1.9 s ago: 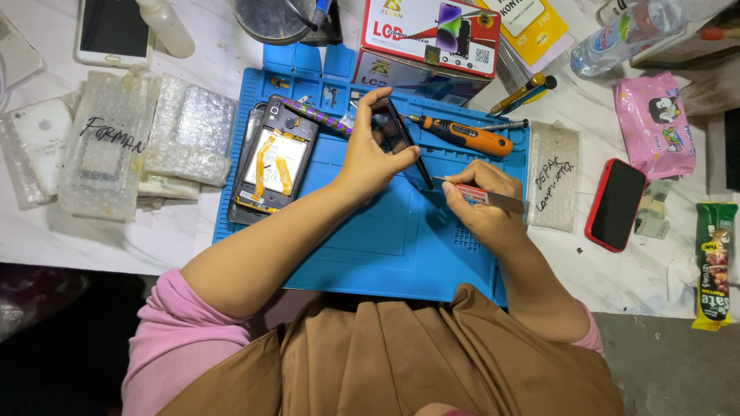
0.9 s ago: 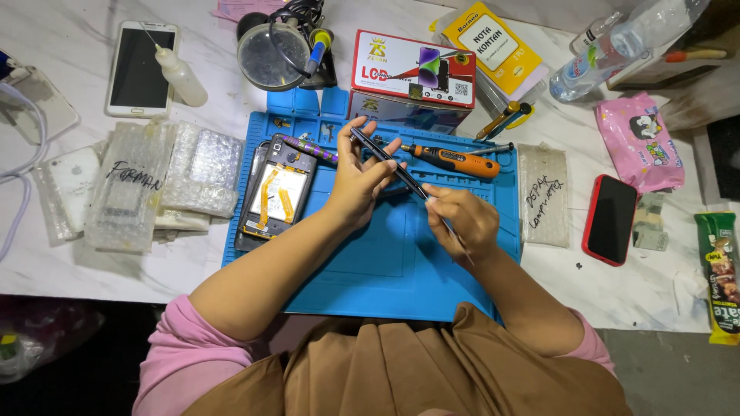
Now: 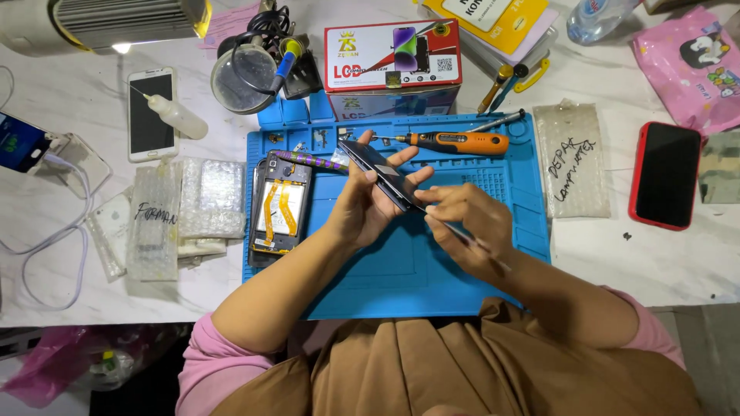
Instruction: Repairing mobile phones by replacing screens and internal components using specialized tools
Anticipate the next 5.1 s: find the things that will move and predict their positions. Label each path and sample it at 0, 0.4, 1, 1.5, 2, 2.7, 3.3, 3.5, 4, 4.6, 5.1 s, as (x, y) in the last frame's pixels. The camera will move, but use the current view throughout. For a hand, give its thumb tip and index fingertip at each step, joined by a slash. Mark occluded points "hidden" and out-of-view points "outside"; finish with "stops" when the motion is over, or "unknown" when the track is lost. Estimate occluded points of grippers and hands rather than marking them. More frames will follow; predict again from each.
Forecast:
black smartphone body: (377, 183) (383, 196) (346, 176) (362, 192) (370, 192) (359, 172) (356, 191) (367, 190) (386, 206) (416, 174) (463, 200)
dark phone back cover with sticker: (385, 173) (387, 167) (396, 177) (396, 177) (396, 177) (376, 181) (358, 191) (369, 191) (383, 209) (412, 178) (461, 204)
white phone battery: hidden (375, 188) (362, 181) (378, 201) (352, 263) stops
red and silver utility knife: (476, 245) (463, 242) (524, 216) (452, 260) (504, 241) (441, 259) (536, 147) (528, 147) stops
left hand: (375, 175)/(371, 134) (363, 178)/(357, 118) (314, 139)/(349, 108) (334, 154)/(377, 124) (374, 160)/(400, 136) (387, 158)/(361, 116) (380, 170)/(374, 116) (377, 163)/(389, 126) (385, 181)/(410, 147) (412, 184)/(417, 170) (431, 221)/(427, 216)
right hand: (427, 216)/(428, 208) (438, 192)/(436, 192) (471, 184)/(485, 190) (410, 239)/(407, 243) (468, 225)/(470, 228) (407, 227)/(398, 204) (543, 150)/(550, 148) (527, 160)/(556, 149) (405, 244)/(433, 248) (413, 209)/(439, 227) (471, 169)/(466, 198)

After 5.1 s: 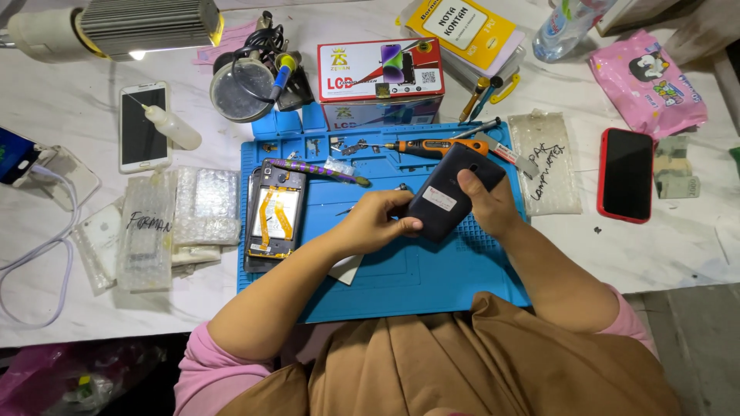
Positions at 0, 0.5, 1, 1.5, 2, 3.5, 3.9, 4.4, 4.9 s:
black smartphone body: (453, 193) (446, 196) (273, 161) (138, 138) (124, 144) stops
dark phone back cover with sticker: (453, 193) (435, 203) (250, 185) hidden hidden hidden hidden hidden hidden
red and white LCD box: (380, 73) (380, 73) (380, 73) (380, 73) (380, 73) (381, 82) (372, 78) (381, 49) (388, 70)
left hand: (422, 219)/(418, 215) (419, 226)/(415, 207) (243, 212)/(264, 148) (120, 156)/(101, 142) (125, 150)/(123, 167) (374, 95)/(366, 49) (347, 122)/(376, 53) (340, 34)/(345, 17) (380, 89)/(384, 43)
right hand: (457, 168)/(454, 196) (476, 179)/(482, 184) (419, 245)/(414, 223) (363, 287)/(337, 271) (351, 280)/(342, 262) (411, 132)/(408, 132) (393, 82)/(395, 74) (379, 74)/(379, 85) (429, 73)/(424, 72)

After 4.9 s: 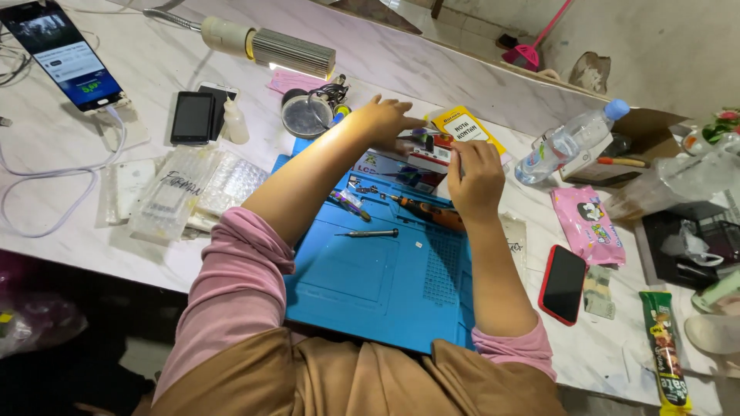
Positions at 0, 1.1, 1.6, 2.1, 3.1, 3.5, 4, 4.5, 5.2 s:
plastic case with yellow receipt book on top: (468, 133) (468, 138) (471, 99) (403, 121) (408, 129) stops
bubble wrap pouch marked FIRMAN: (171, 194) (171, 194) (171, 194) (171, 194) (110, 192) (192, 199) (338, 236) (416, 207) (404, 199)
black and white phone battery: hidden hidden hidden hidden hidden (193, 209) (333, 242) (360, 224) (395, 201)
left hand: (412, 152)/(424, 124) (401, 172)/(424, 150) (325, 197)/(341, 177) (220, 224)/(222, 204) (98, 204)/(98, 195) (140, 203)/(146, 190) (311, 213)/(314, 216) (418, 186)/(419, 187) (401, 207)/(390, 183)
right hand: (455, 150)/(452, 148) (462, 173)/(475, 143) (483, 155)/(497, 107) (433, 170)/(422, 120) (392, 250)/(387, 226) (377, 258)/(368, 239) (378, 247)/(376, 234) (404, 226)/(412, 214) (398, 224)/(416, 213)

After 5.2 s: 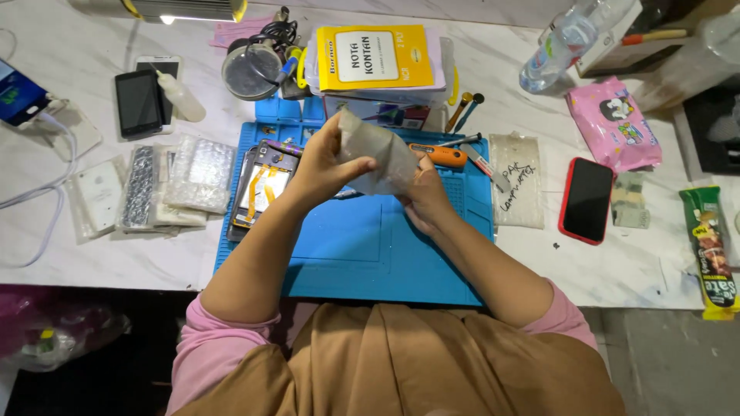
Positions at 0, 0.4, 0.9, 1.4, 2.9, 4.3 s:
bubble wrap pouch marked FIRMAN: (376, 156) (378, 145) (402, 146) (403, 169) (407, 190) outside
black and white phone battery: (372, 156) (414, 152) (431, 177) (492, 126) (474, 130) (474, 130)
bubble wrap pouch marked DEPAN COMPUTER: (517, 179) (517, 179) (517, 179) (517, 179) (424, 194) hidden
left hand: (380, 163)/(361, 137) (343, 128)/(333, 138) (383, 161)/(366, 158) (387, 168)/(381, 144) (403, 207)/(394, 179) (37, 333)/(18, 333)
right hand: (386, 178)/(405, 161) (445, 160)/(484, 130) (432, 170)/(441, 142) (515, 129)/(521, 122) (411, 190)/(416, 175) unknown

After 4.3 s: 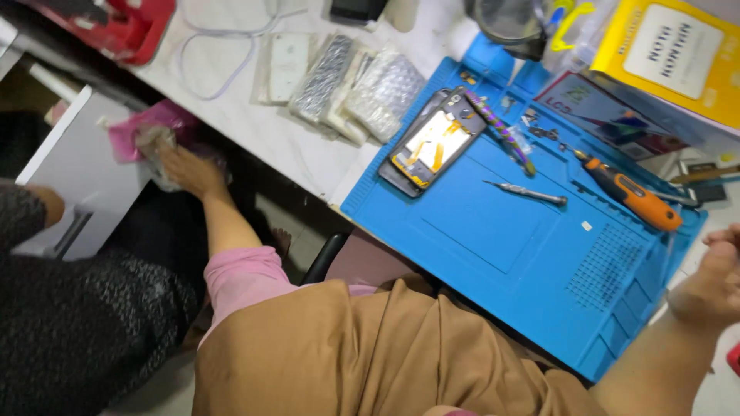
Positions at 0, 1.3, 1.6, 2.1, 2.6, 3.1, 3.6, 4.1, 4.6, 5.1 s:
bubble-wrapped phone with handwritten label: (385, 92) (385, 92) (390, 83) (365, 94) (602, 231) (614, 208) (665, 198) (365, 100) (256, 41) (252, 45)
bubble-wrapped dark phone with white sticker: (323, 79) (323, 79) (323, 79) (323, 79) (323, 79) (323, 79) (323, 79) (323, 79) (323, 79) (317, 61)
left hand: (180, 149)/(168, 141) (247, 100)/(230, 82) (366, 131)/(385, 96) (333, 85)/(347, 88) (586, 182)/(584, 192) (599, 146)/(620, 162) (630, 206)/(653, 174) (357, 116)/(364, 104) (256, 62)/(231, 42) (312, 88)/(291, 71)

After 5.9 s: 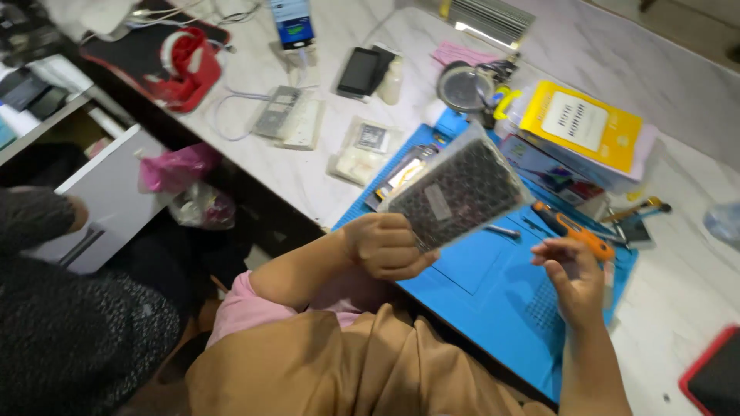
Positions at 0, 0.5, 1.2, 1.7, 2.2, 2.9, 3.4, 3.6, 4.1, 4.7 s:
bubble-wrapped dark phone with white sticker: (453, 194) (604, 248) (614, 257) (615, 238) (564, 221) (534, 215) (546, 249) (535, 250) (523, 269) (577, 233)
left hand: (434, 247)/(427, 256) (576, 286)/(553, 283) (537, 234)/(523, 242) (555, 208)/(551, 200) (532, 171)/(519, 181) (531, 173)/(524, 166) (529, 257)/(580, 212) (518, 251)/(577, 225) (509, 275)/(564, 248) (533, 195)/(510, 205)
right hand: (553, 264)/(548, 246) (626, 274)/(630, 250) (619, 296)/(630, 273) (597, 282)/(630, 256) (534, 255)/(548, 227) (543, 240)/(595, 224) (549, 263)/(553, 263) (538, 278)/(542, 273) (534, 270)/(552, 270) (634, 228)/(619, 240)

